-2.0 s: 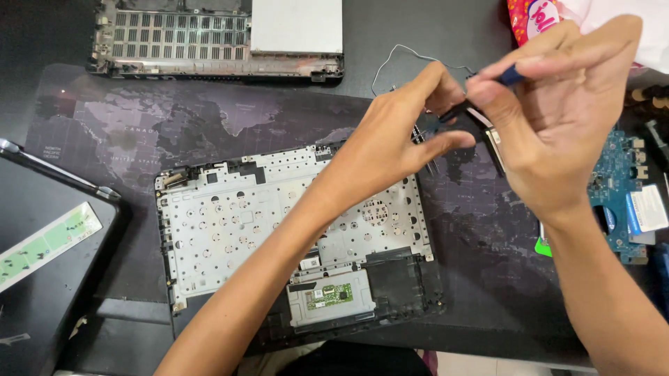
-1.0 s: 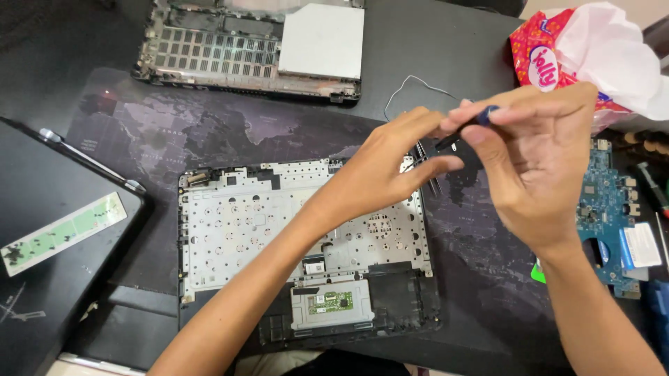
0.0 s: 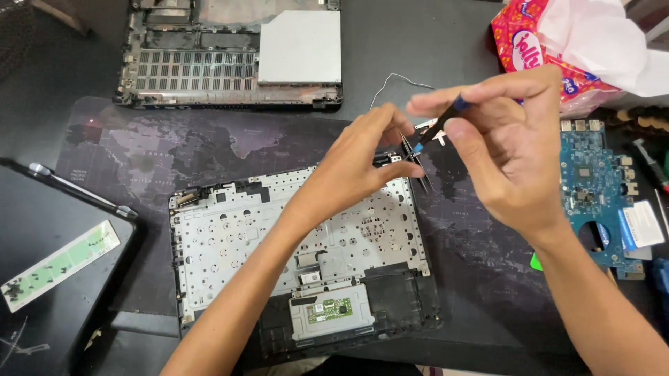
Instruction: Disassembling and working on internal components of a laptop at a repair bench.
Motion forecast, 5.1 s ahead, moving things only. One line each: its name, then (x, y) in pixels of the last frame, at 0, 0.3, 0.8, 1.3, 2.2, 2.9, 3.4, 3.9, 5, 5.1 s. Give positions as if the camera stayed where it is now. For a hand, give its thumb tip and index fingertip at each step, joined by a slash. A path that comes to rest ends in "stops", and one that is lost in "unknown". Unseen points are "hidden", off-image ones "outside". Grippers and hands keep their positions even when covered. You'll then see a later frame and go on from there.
black and blue precision screwdriver: (433, 132) (435, 124) (443, 156) (370, 169) (95, 236) (56, 250) (61, 234) (67, 243) (68, 249) (53, 255)
left hand: (426, 176)/(405, 135) (391, 180)/(390, 162) (298, 229)/(282, 228) (15, 296)/(5, 290) (9, 308)/outside outside (3, 306)/outside (4, 306)/outside (27, 306)/outside (24, 308)/outside
right hand: (446, 126)/(477, 92) (449, 122)/(492, 90) (478, 141)/(470, 132) (390, 147)/(380, 142) (41, 281)/(24, 272) (11, 302)/(1, 285) (15, 270)/outside (26, 288)/(11, 280) (23, 300)/(10, 290) (11, 302)/outside

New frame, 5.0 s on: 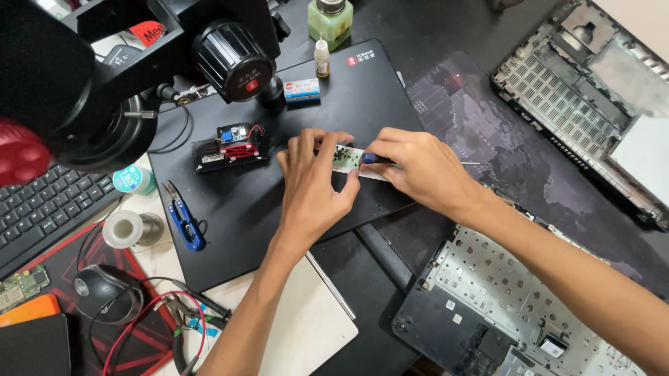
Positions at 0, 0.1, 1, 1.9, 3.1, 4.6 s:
black and blue precision screwdriver: (413, 161) (409, 159) (545, 190) (600, 220) stops
laptop top case with metal keyboard plate and touchpad: (550, 322) (550, 322) (550, 322) (536, 317) (506, 306) (547, 328)
left hand: (355, 174)/(347, 140) (353, 174)/(347, 139) (378, 169)/(366, 141) (439, 331)/(425, 263) (354, 337)/(362, 297) (486, 182)/(497, 184)
right hand: (369, 172)/(367, 158) (368, 168)/(354, 146) (554, 203)/(552, 171) outside outside outside

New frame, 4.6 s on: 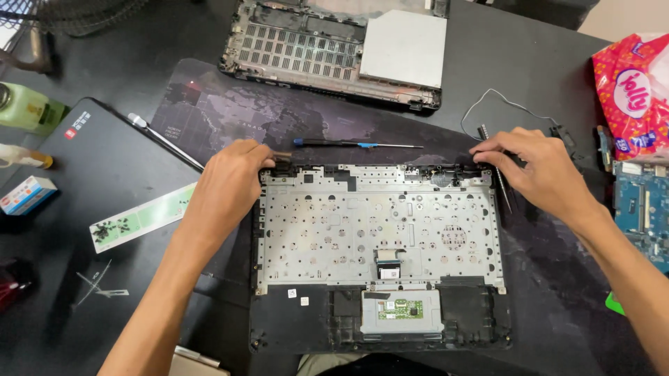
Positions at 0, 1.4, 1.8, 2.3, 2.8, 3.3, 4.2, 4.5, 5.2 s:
metal tweezers: (499, 172) (499, 172) (499, 172) (522, 162) (512, 199) (505, 214) (495, 204) (497, 205) (490, 212)
left hand: (253, 166)/(265, 162) (290, 314)/(256, 270) (295, 311)/(259, 278) (416, 213)/(396, 191) (437, 182)/(425, 182) (439, 167)/(434, 166) (444, 159)/(443, 157) (435, 169)/(430, 165) (444, 168)/(439, 166)
right hand: (480, 159)/(478, 152) (487, 319)/(508, 271) (505, 289)/(513, 262) (531, 181)/(545, 173) (532, 183)/(534, 160) (482, 201)/(486, 185) (469, 195)/(474, 182) (469, 196)/(474, 181) (465, 199)/(471, 188)

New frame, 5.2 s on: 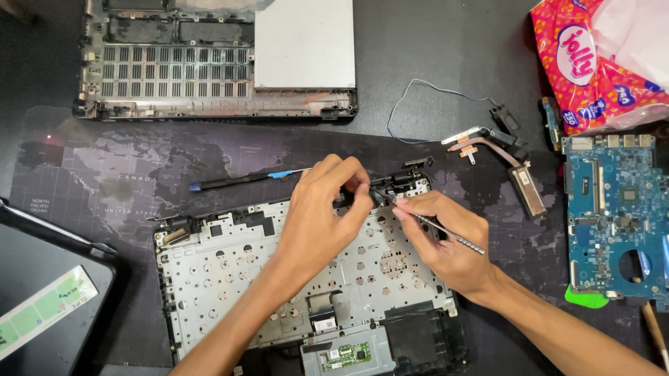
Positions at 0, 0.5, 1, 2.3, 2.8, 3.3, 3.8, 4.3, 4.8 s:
metal tweezers: (431, 223) (430, 222) (430, 223) (432, 224) (430, 225) (444, 232) (434, 231) (430, 229) (442, 230)
left hand: (366, 189)/(362, 187) (371, 179)/(357, 177) (364, 186)/(364, 182) (362, 184)/(364, 185) (368, 182)/(370, 183) (370, 183)/(365, 181) (347, 200)/(356, 188) (370, 183)/(363, 182) (374, 180)/(367, 179)
right hand: (400, 215)/(404, 204) (400, 214)/(403, 203) (401, 215)/(403, 204) (399, 214)/(406, 203) (399, 213)/(407, 203) (410, 214)/(420, 207) (401, 214)/(410, 205) (398, 213)/(406, 204) (406, 214)/(417, 206)

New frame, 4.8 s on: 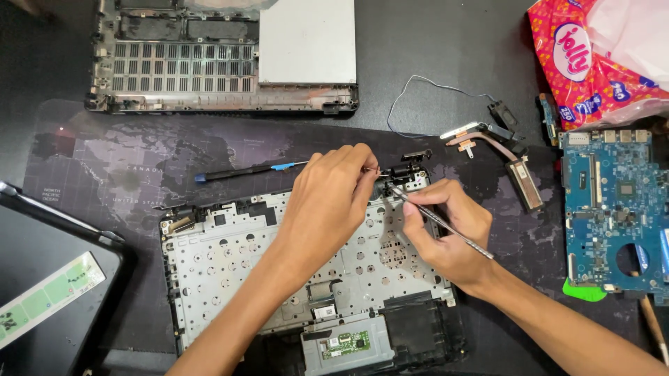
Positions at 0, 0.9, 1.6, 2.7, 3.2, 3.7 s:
laptop top case with metal keyboard plate and touchpad: (311, 283) (311, 283) (311, 283) (311, 283) (312, 289) (308, 310)
metal tweezers: (439, 221) (473, 215) (411, 266) (509, 227) (500, 268) (500, 268)
left hand: (373, 173)/(366, 173) (375, 183)/(372, 175) (317, 282)/(315, 272) (269, 278)/(259, 283) (219, 367)/(178, 359) outside
right hand: (405, 208)/(415, 200) (442, 201)/(449, 190) (390, 266)/(390, 250) (494, 241)/(518, 197) (436, 346)/(449, 299) outside/(486, 322)

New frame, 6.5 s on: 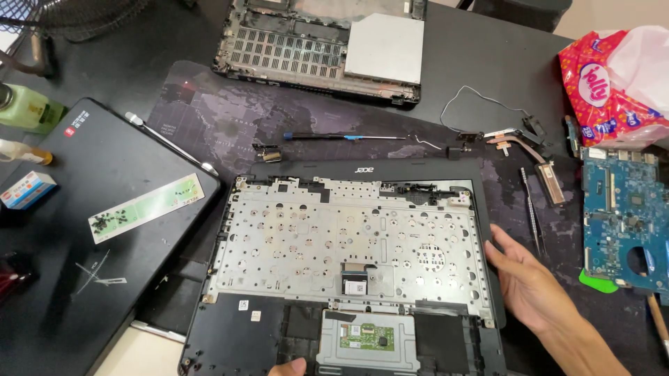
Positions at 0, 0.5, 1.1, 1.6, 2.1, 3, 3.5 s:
black and blue precision screwdriver: (343, 138) (343, 138) (343, 138) (343, 138) (343, 138) (371, 162) (314, 194)
laptop top case with metal keyboard plate and touchpad: hidden hidden (356, 266) (358, 264) (346, 259) (322, 233) (322, 235)
black Acer laptop screen panel: (366, 240) (387, 172) (335, 36) (327, 40) stops
right hand: (489, 246)/(472, 225) (514, 188)/(507, 165) (436, 43)/(432, 35) (428, 38)/(435, 30) (351, 107)/(345, 85) (384, 151)/(422, 77) (319, 194)/(334, 152)

